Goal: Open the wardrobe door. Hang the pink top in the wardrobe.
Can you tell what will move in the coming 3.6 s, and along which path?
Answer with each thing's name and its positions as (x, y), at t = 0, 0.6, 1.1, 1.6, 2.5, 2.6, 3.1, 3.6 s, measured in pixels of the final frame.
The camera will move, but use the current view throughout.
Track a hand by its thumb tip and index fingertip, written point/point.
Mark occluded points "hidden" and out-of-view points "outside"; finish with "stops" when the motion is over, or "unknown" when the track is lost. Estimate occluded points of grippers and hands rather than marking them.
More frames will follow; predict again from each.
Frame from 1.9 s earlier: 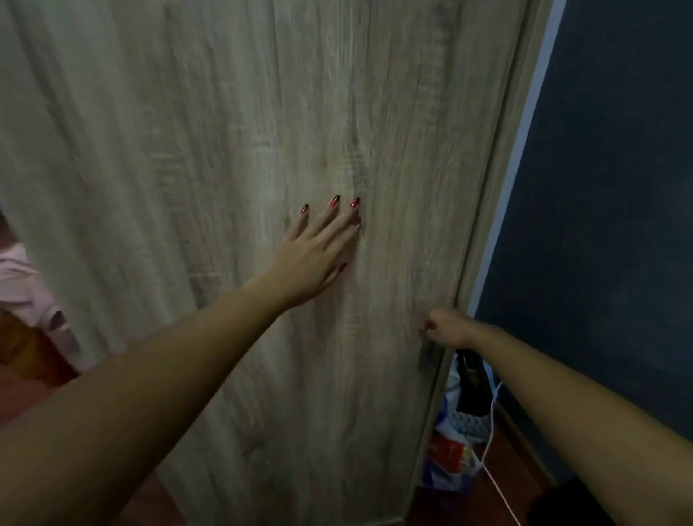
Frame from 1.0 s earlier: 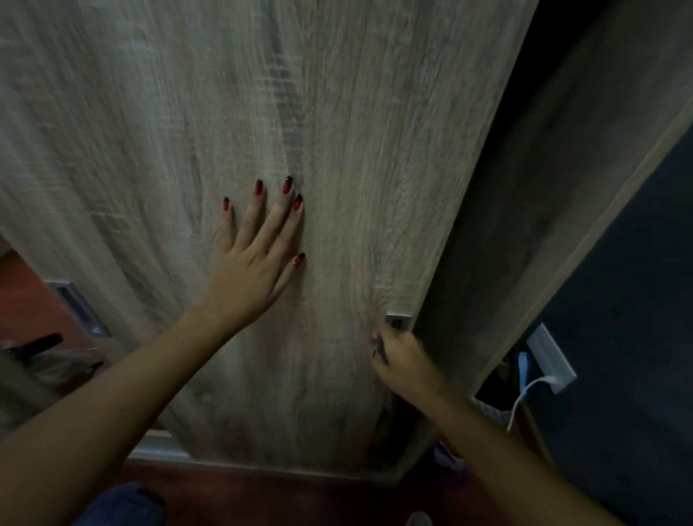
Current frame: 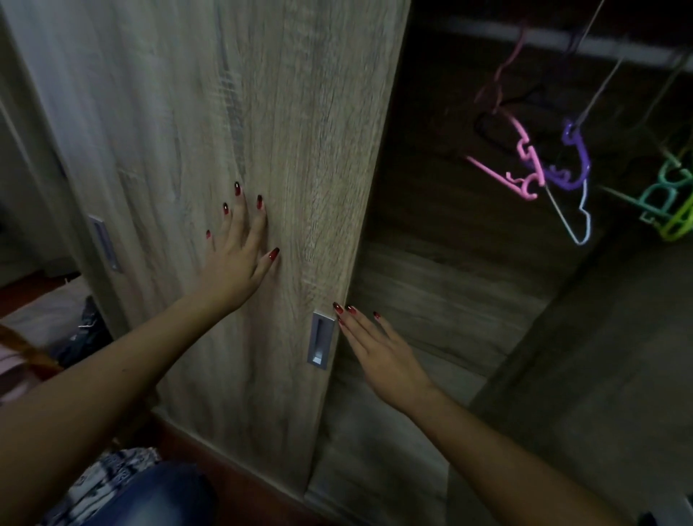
wooden sliding wardrobe door: (233, 206) (215, 206) (206, 208) stops
pink polo shirt: (11, 374) (11, 374) (11, 374) (11, 374) outside outside outside outside
left hand: (276, 251)/(259, 202) (264, 245)/(242, 195) (235, 277)/(208, 234) (99, 299)/(77, 256) outside outside outside outside
right hand: (370, 366)/(346, 321) (350, 345)/(322, 308) (339, 340)/(310, 299) (206, 361)/(212, 321) outside outside outside outside

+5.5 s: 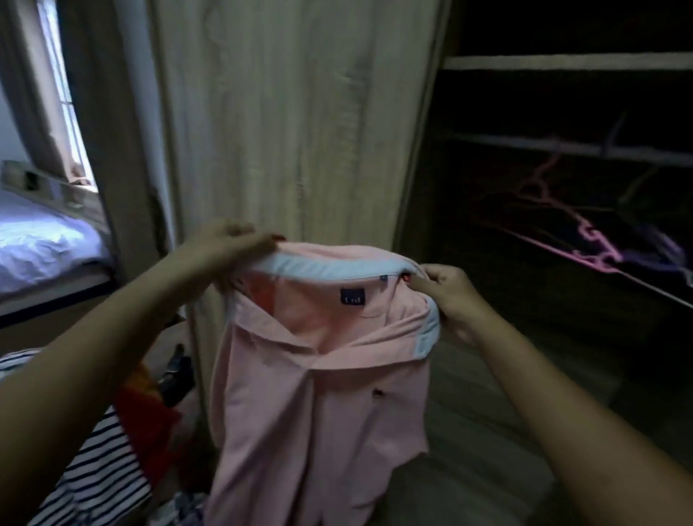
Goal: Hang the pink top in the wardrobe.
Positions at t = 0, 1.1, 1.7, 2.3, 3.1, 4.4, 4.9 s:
pink polo shirt: (319, 401) (525, 363) (482, 325) (487, 361) (483, 385) (493, 408) (457, 379)
pink plastic hanger: (552, 217) (552, 217) (558, 199) (580, 253) (512, 316) (496, 311) (481, 270)
left hand: (280, 232)/(281, 239) (482, 250)/(505, 230) (451, 234)/(467, 217) (461, 255)/(481, 239) (421, 254)/(446, 255) (431, 298)/(422, 296) (432, 268)/(405, 269)
right hand: (403, 281)/(397, 278) (584, 250)/(582, 248) (575, 228)/(568, 213) (586, 276)/(575, 274) (543, 343)/(531, 347) (578, 322)/(579, 335) (558, 313)/(546, 299)

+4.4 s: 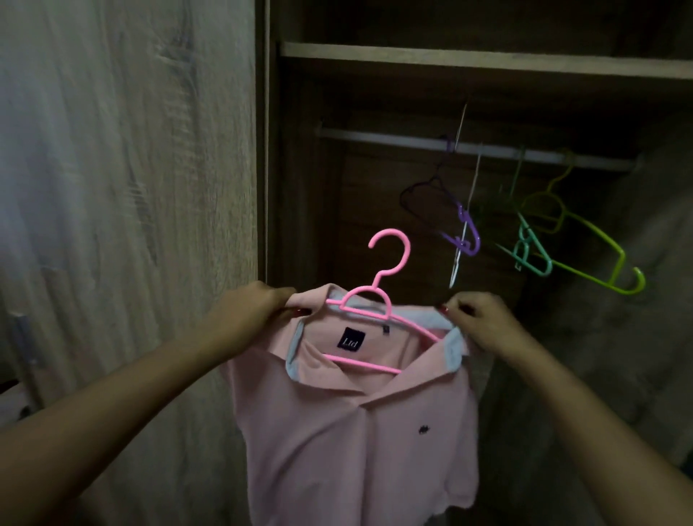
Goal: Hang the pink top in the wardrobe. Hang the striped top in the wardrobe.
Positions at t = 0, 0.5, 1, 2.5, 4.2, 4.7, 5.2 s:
pink polo shirt: (357, 428) (309, 410) (356, 411) (352, 299) hidden hidden (386, 292)
white and navy striped top: hidden hidden hidden hidden outside outside (70, 479)
pink plastic hanger: (366, 314) (344, 274) (349, 271) (381, 178) stops
left hand: (300, 311)/(295, 308) (286, 280)/(268, 282) (307, 261)/(289, 276) (243, 276)/(263, 276) outside outside (1, 347)/(5, 327)
right hand: (443, 311)/(444, 324) (423, 306)/(414, 292) (433, 304)/(427, 307) (348, 235)/(344, 231) outside unknown

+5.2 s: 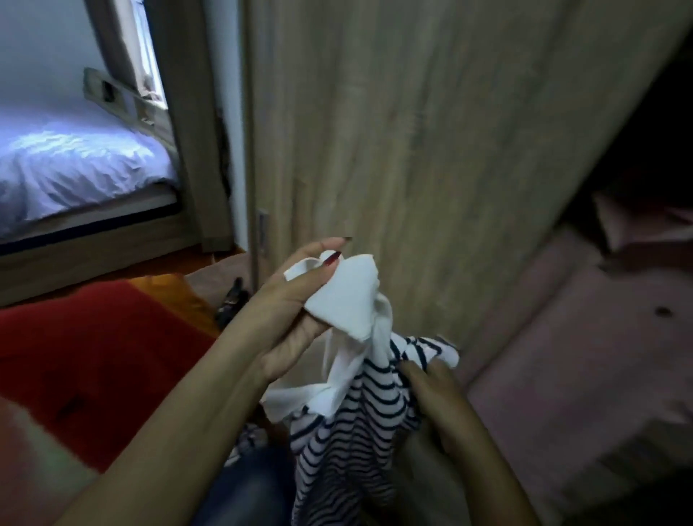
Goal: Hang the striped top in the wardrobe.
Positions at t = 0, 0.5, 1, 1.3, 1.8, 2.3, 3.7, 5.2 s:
pink polo shirt: (590, 347) (590, 347) (590, 347) (590, 347) (590, 347) (590, 347) (590, 347) (685, 322)
white and navy striped top: (346, 390) outside outside (665, 523) (627, 391) (636, 392) (642, 492) outside
left hand: (337, 260)/(343, 243) outside outside/(604, 525) (624, 373)/(646, 370) (668, 237)/outside (656, 259)/outside (595, 273)/(648, 261) (645, 274)/(628, 266)
right hand: (398, 354)/(391, 358) outside outside outside outside outside outside/(672, 456) unknown

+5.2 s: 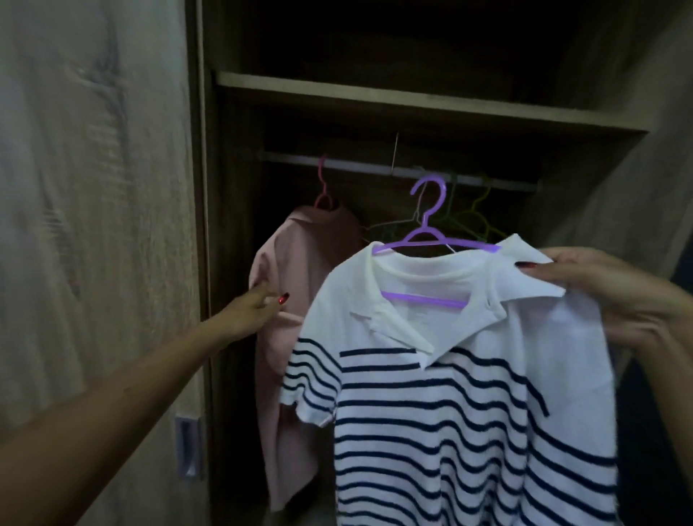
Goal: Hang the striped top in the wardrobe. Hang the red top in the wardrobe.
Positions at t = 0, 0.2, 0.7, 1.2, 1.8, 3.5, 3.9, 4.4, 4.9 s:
pink polo shirt: (290, 325) (283, 320) (265, 335) stops
white and navy striped top: (444, 390) (433, 353) (351, 355) (390, 293) stops
purple plastic hanger: (424, 244) (403, 210) (364, 200) hidden hidden hidden hidden hidden hidden
left hand: (285, 298)/(285, 295) (287, 298)/(282, 292) (267, 302)/(271, 285) (149, 402)/(164, 382) unknown
right hand: (514, 275)/(494, 275) (458, 229)/(447, 232) (366, 227)/(367, 227) (284, 327)/(283, 303) outside outside outside outside outside

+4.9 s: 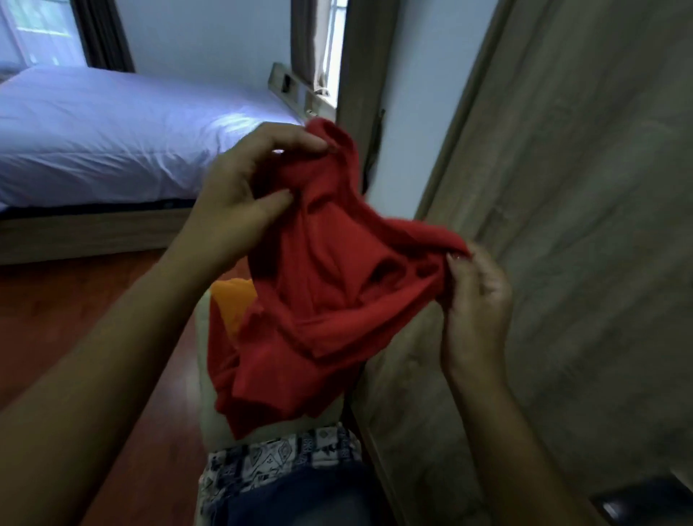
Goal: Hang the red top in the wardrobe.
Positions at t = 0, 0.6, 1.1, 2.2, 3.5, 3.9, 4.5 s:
left hand: (295, 212)/(334, 159) outside outside outside unknown
right hand: (448, 262)/(440, 252) outside unknown

